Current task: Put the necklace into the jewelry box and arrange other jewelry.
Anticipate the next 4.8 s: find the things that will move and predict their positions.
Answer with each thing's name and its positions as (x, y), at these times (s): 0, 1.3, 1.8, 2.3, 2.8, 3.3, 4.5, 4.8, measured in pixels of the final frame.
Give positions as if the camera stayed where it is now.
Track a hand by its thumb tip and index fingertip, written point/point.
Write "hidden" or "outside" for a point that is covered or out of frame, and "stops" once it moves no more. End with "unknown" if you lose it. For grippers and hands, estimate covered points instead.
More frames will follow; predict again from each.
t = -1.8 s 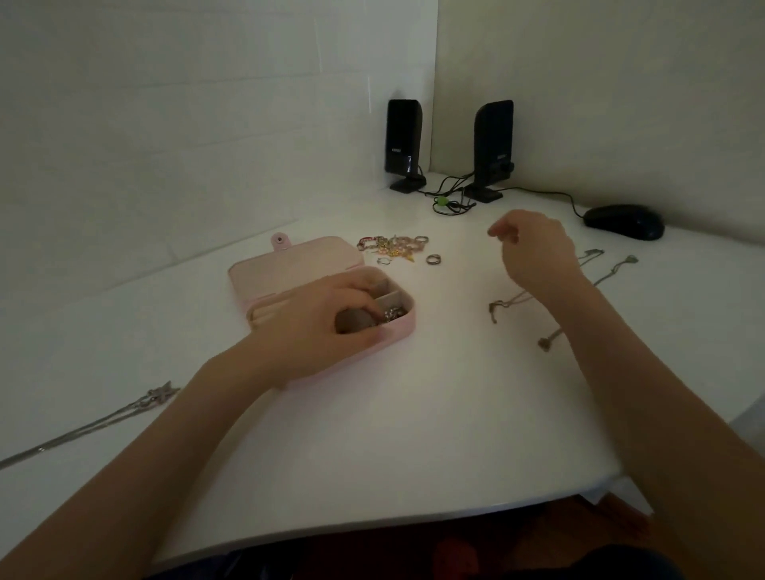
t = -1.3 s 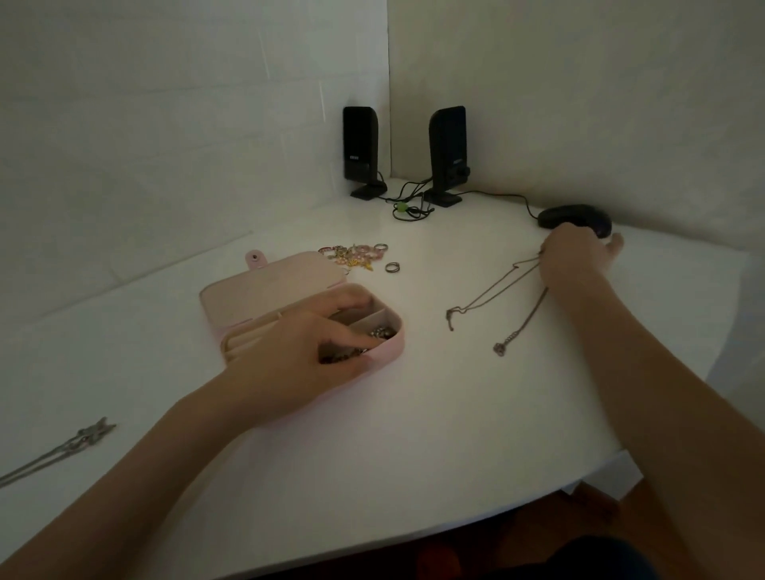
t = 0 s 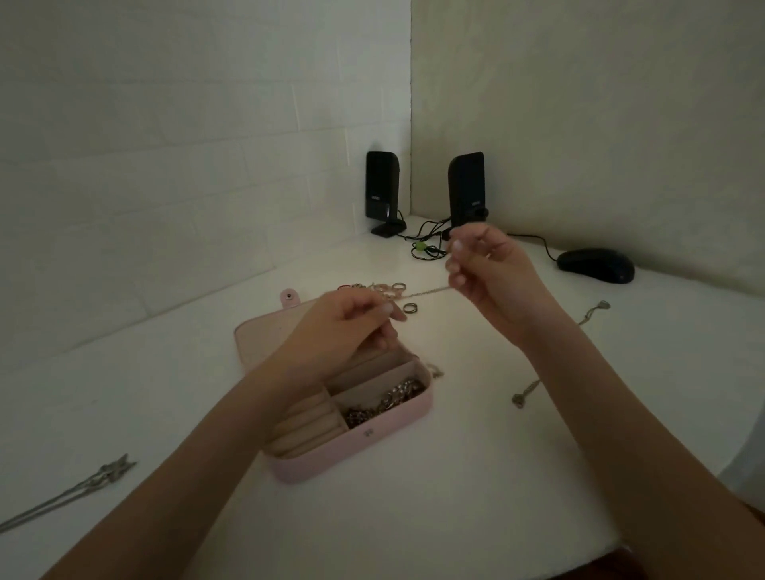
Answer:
thin silver necklace: (424, 293) (385, 417) (341, 424) (354, 429) hidden hidden hidden hidden
silver necklace with small pendant: (581, 323) (581, 323) (581, 323) (581, 323) (581, 323) (560, 348) (434, 368) (425, 358)
left hand: (388, 304)/(405, 317) (374, 395)/(385, 395) (402, 350)/(401, 333) (400, 372)/(401, 366) (414, 342)/(404, 365) (419, 334)/(413, 352) (394, 357)/(396, 372) (357, 408)/(358, 416)
right hand: (451, 249)/(450, 239) (433, 315)/(383, 275) (396, 316)/(375, 256) (394, 354)/(376, 330) (564, 285)/(540, 261) (605, 310)/(589, 300) (427, 319)/(405, 328) (433, 289)/(411, 289)

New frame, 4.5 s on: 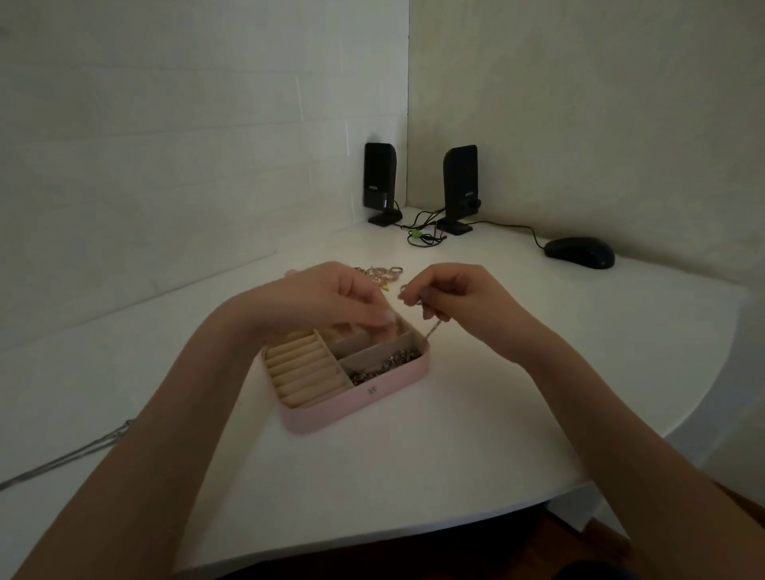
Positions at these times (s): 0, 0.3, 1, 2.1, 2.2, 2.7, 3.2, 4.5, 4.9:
silver necklace with small pendant: (432, 329) (421, 319) (381, 346) hidden hidden hidden hidden hidden hidden
long silver necklace with star pendant: (72, 456) (72, 456) (72, 456) (72, 456) (1, 506) outside (266, 368) (379, 368) hidden
left hand: (395, 321)/(397, 334) (362, 367)/(363, 372) (384, 346)/(378, 338) (80, 443)/(97, 421) (78, 458)/(93, 426) (100, 425)/(113, 436) (239, 358)/(253, 363) (358, 359)/(363, 354) (313, 349)/(273, 312)
right hand: (425, 292)/(405, 298) (430, 264)/(411, 263) (402, 323)/(394, 315) (198, 370)/(180, 369) (146, 405)/(141, 386) (126, 363)/(138, 357) (367, 256)/(367, 246) (407, 337)/(409, 332) (403, 319)/(389, 311)

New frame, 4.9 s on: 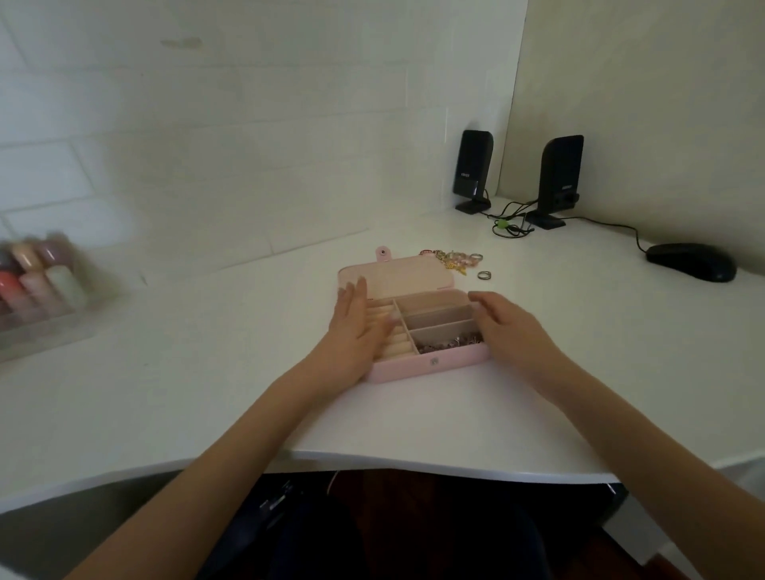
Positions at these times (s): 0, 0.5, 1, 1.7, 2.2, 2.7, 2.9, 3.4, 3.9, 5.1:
pink jewelry box: (412, 316) (401, 329) (407, 340) (403, 333) (388, 315) (387, 315) (388, 315) (388, 315) (388, 315) (364, 306)
wide silver ring: (484, 275) (483, 275) (454, 265) (412, 287) (404, 284) (395, 332) (395, 335) (371, 334) stops
silver ring: (476, 257) (476, 257) (476, 257) (476, 257) (476, 257) (476, 257) (476, 257) (476, 257) (474, 255) (395, 329)
left hand: (392, 313)/(362, 278) (356, 270)/(329, 256) (340, 273)/(331, 256) (335, 266)/(343, 262) (345, 247)/(344, 260) (345, 247)/(342, 264) (345, 248)/(344, 263) (345, 247)/(342, 263) (346, 249)/(343, 264) (321, 244)/(319, 259)
right hand: (475, 300)/(464, 292) (483, 275)/(484, 271) (459, 257)/(448, 252) (414, 275)/(406, 276) (406, 281)/(401, 278) (396, 331)/(389, 322) (394, 328)/(383, 317) (404, 328)/(401, 326) (470, 246)/(457, 238) (396, 316)/(394, 312)

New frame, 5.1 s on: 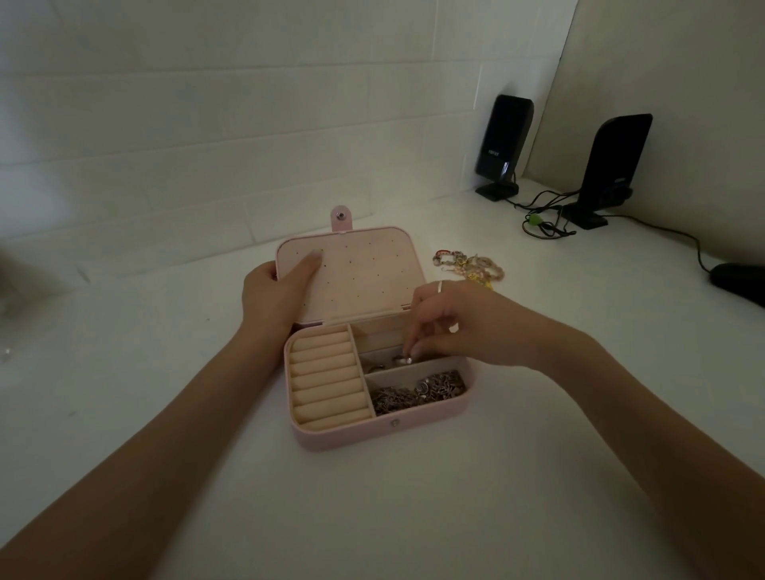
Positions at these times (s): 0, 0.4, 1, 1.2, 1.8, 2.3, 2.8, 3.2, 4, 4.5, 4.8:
thin silver ring: (464, 286) (464, 286) (464, 286) (460, 274) (419, 369) stops
silver ring: hidden hidden hidden hidden hidden hidden (484, 282) (491, 274) (433, 358) (445, 365) (445, 365)
pale pink bead bracelet: (484, 268) (484, 268) (484, 268) (484, 268) (484, 268) (484, 268) (484, 268) (484, 268) (484, 268) (484, 268) (482, 299)
right hand: (410, 357)/(408, 353) (486, 255)/(462, 244) (463, 289)/(460, 280) (458, 273)/(458, 269) (423, 336)/(415, 330) (460, 265)/(452, 250) (485, 278)/(474, 278) (486, 272)/(489, 256) (425, 358)/(411, 342) (470, 291)/(465, 275) (480, 289)/(471, 282)

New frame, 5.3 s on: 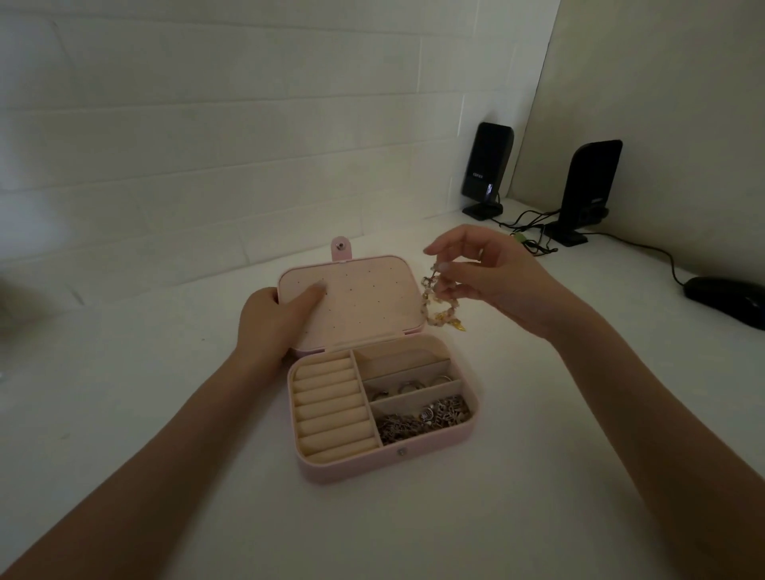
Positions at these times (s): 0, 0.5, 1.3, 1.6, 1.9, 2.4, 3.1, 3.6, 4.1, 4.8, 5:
pale pink bead bracelet: (438, 299) (382, 347) (403, 359) (403, 359) (403, 359) (403, 359) (403, 359) (403, 359) (403, 359) hidden hidden
sparkly silver bracelet: (433, 283) (433, 283) (433, 283) (433, 283) (436, 284) (467, 267) (382, 363) stops
red cord charm bracelet: (438, 279) (438, 279) (438, 279) (438, 279) (438, 279) (438, 279) (461, 295) (469, 301) (453, 279) (410, 357) (408, 360)
left hand: (319, 279)/(310, 301) (316, 280)/(308, 304) (303, 277)/(298, 294) stops
right hand: (441, 271)/(428, 256) (393, 334)/(384, 323) (445, 310)/(453, 312) (470, 281)/(458, 265) (459, 294)/(450, 292) (475, 248)/(469, 239) (421, 303)/(410, 297) (479, 292)/(467, 295) (459, 263)/(447, 255) (402, 332)/(390, 321) (408, 353)/(398, 356)

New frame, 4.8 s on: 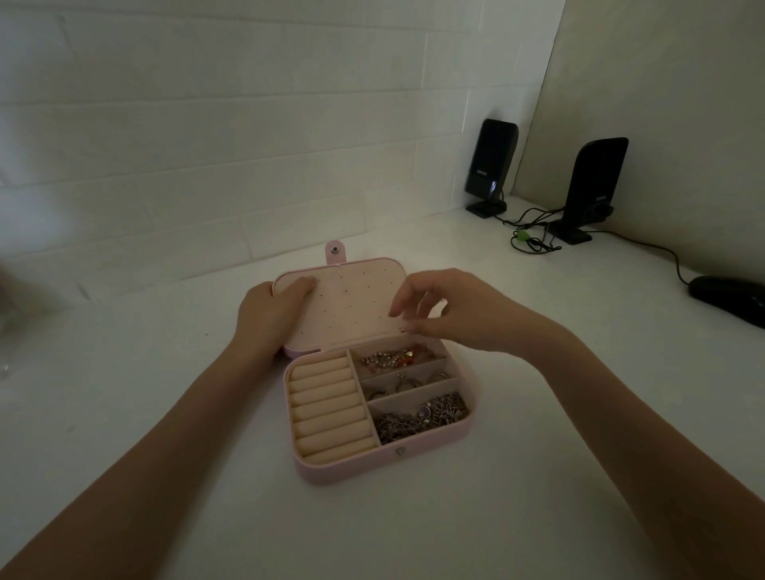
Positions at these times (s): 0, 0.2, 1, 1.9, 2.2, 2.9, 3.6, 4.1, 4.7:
small gold earring: (443, 295) (443, 295) (443, 295) (443, 295) (443, 295) (443, 295) (439, 293) (432, 289) (378, 310)
left hand: (308, 273)/(302, 289) (307, 274)/(303, 290) (309, 274)/(304, 290) (309, 274)/(301, 290) (311, 275)/(303, 293) (311, 274)/(298, 293) (308, 273)/(300, 290) (317, 279)/(302, 263) (361, 302)/(365, 295)
right hand: (405, 329)/(393, 317) (411, 349)/(401, 353) (393, 353)/(391, 348) (409, 359)/(401, 360) (417, 349)/(404, 349) (424, 358)/(399, 344) (436, 294)/(442, 284) (429, 271)/(425, 274) (378, 296)/(378, 289)

